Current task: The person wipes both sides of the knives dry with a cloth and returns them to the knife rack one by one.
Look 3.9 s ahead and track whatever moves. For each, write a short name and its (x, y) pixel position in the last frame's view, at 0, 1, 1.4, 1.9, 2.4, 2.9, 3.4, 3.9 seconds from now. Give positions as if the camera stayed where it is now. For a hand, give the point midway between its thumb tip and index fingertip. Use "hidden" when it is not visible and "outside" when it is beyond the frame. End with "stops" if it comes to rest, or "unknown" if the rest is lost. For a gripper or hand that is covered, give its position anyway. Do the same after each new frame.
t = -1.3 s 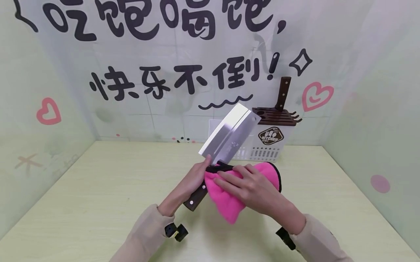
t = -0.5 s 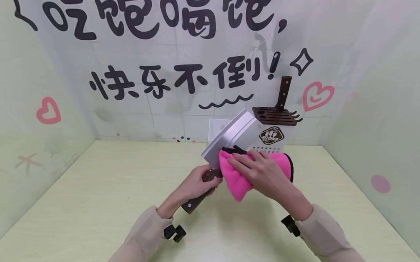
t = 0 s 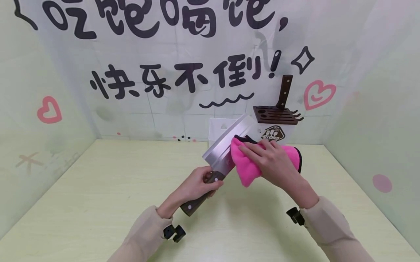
steel cleaver with dark wooden handle: (224, 153) (225, 157) (225, 157) (226, 155) (221, 154) (227, 143) stops
pink cloth with black trim: (261, 159) (275, 146) (274, 146) (266, 151) (253, 159) (243, 169) (238, 174) (237, 171)
right hand: (241, 157) (256, 143) (254, 142) (245, 147) (232, 157) (221, 166) (216, 169) (215, 166)

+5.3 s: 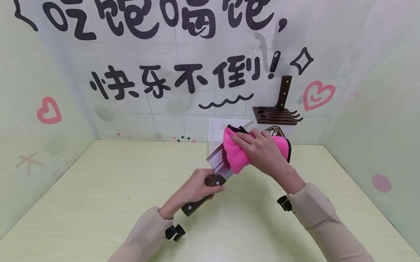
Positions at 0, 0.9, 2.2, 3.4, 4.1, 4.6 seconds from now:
steel cleaver with dark wooden handle: (221, 159) (227, 158) (226, 156) (219, 151) stops
pink cloth with black trim: (251, 148) (261, 142) (268, 143) (249, 165) (246, 177) (255, 170)
right hand: (232, 146) (241, 136) (248, 139) (227, 162) (224, 173) (234, 167)

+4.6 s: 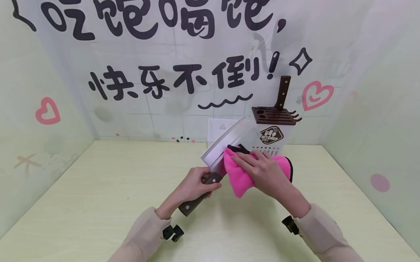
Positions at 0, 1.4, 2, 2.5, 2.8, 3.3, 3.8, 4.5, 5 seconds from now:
steel cleaver with dark wooden handle: (220, 151) (219, 156) (216, 155) (217, 153) (218, 152) (219, 152) (221, 152) (227, 153) (231, 159)
pink cloth with black trim: (254, 170) (281, 155) (275, 179) (269, 187) (267, 190) (267, 192) stops
left hand: (212, 184) (207, 186) (205, 185) (207, 183) (208, 181) (210, 181) (212, 181) (219, 182) (224, 177)
right hand: (234, 167) (263, 151) (257, 174) (251, 185) (248, 192) (243, 194) (238, 165) (223, 159) (225, 162)

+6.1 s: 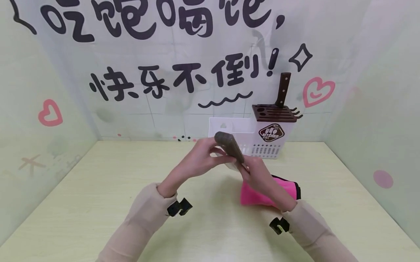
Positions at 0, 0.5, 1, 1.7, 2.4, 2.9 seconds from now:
steel cleaver with dark wooden handle: (235, 157) (235, 161) (232, 159) (236, 146) (243, 111) (250, 89)
left hand: (230, 155) (237, 150) (238, 142) (241, 122) (250, 85) (258, 61)
right hand: (228, 162) (226, 160) (227, 160) (241, 154) (288, 127) (293, 115)

